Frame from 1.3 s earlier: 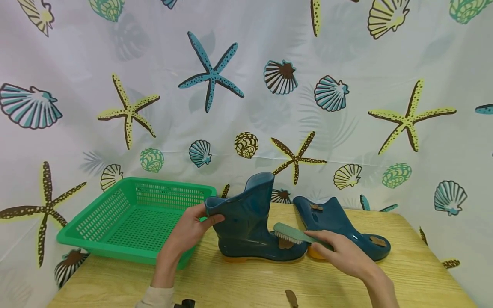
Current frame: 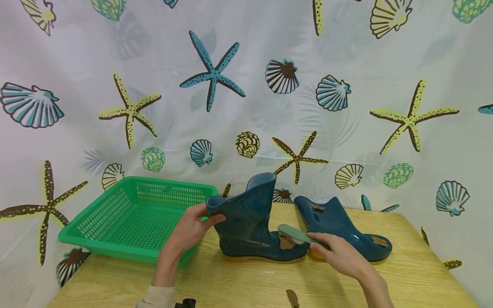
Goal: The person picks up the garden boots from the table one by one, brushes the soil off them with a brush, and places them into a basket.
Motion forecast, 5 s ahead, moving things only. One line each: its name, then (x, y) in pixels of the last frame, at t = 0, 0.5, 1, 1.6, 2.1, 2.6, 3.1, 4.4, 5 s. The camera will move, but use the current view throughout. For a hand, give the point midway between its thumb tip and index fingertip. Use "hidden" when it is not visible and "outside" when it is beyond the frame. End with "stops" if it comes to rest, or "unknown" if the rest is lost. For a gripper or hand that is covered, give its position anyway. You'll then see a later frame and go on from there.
pale green scrub brush: (302, 237) (302, 236) (305, 237) (302, 237) (306, 232) (301, 236) (303, 236) (299, 220) (304, 221)
irregular brown mud clump: (286, 244) (286, 244) (286, 244) (286, 243) (285, 241) (282, 241) (276, 247) (266, 291) (266, 291)
right hand: (305, 236) (305, 234) (308, 237) (305, 235) (307, 232) (304, 235) (307, 233) (302, 220) (307, 221)

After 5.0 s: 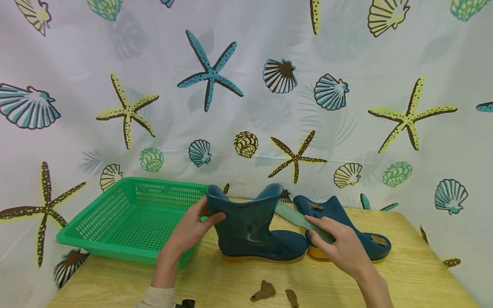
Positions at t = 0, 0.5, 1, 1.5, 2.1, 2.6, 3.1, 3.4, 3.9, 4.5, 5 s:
dark teal rubber boot: (250, 228) (250, 226) (251, 223) (248, 222) (249, 219) (249, 219) (247, 219) (247, 218) (252, 225) (245, 219) (241, 219)
pale green scrub brush: (303, 221) (304, 225) (303, 225) (297, 228) (293, 231) (291, 232) (291, 229) (292, 228) (289, 232) stops
irregular brown mud clump: (264, 291) (264, 291) (264, 291) (264, 291) (264, 291) (264, 291) (264, 291) (264, 291) (259, 295) (249, 299) (230, 296)
left hand: (228, 205) (219, 196) (227, 202) (255, 218) (261, 214) (261, 215) (257, 214) (256, 211) (249, 202) (238, 193) (235, 194)
right hand: (305, 221) (308, 224) (306, 223) (301, 226) (298, 228) stops

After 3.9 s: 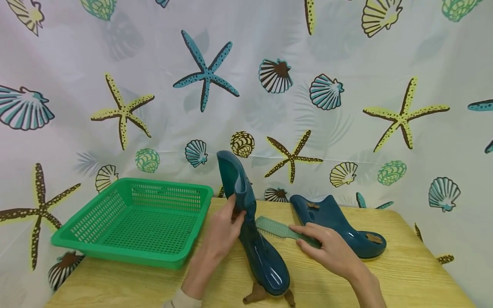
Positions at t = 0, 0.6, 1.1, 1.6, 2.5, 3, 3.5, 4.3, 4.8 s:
dark teal rubber boot: (249, 224) (241, 219) (238, 219) (249, 222) (251, 218) (250, 219) (252, 221) (256, 224) (255, 223)
pale green scrub brush: (286, 231) (286, 230) (286, 231) (290, 237) (291, 232) (298, 218) (301, 213) (295, 215) (293, 219)
irregular brown mud clump: (256, 294) (246, 298) (227, 295) (208, 287) stops
left hand: (245, 202) (234, 193) (231, 194) (236, 195) stops
right hand: (291, 229) (292, 228) (292, 228) (297, 233) (298, 230) (305, 220) (307, 215) (302, 217) (298, 221)

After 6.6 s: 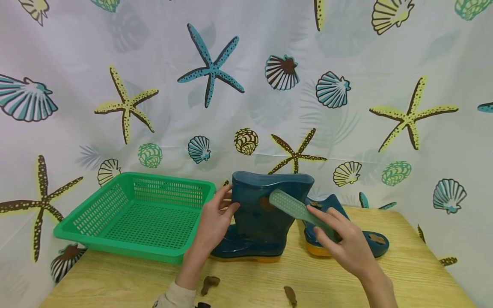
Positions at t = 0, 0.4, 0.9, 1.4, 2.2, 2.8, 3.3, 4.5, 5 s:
pale green scrub brush: (303, 213) (297, 215) (298, 217) (302, 211) (299, 219) (302, 212) (296, 217) (296, 214) (296, 221)

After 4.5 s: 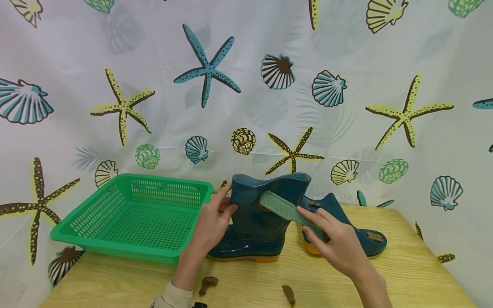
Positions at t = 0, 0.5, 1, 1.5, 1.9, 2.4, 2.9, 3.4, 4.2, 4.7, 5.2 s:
pale green scrub brush: (293, 213) (293, 220) (298, 212) (292, 217) (294, 218) (298, 211) (296, 217) (302, 211) (298, 221) (303, 213) (291, 215)

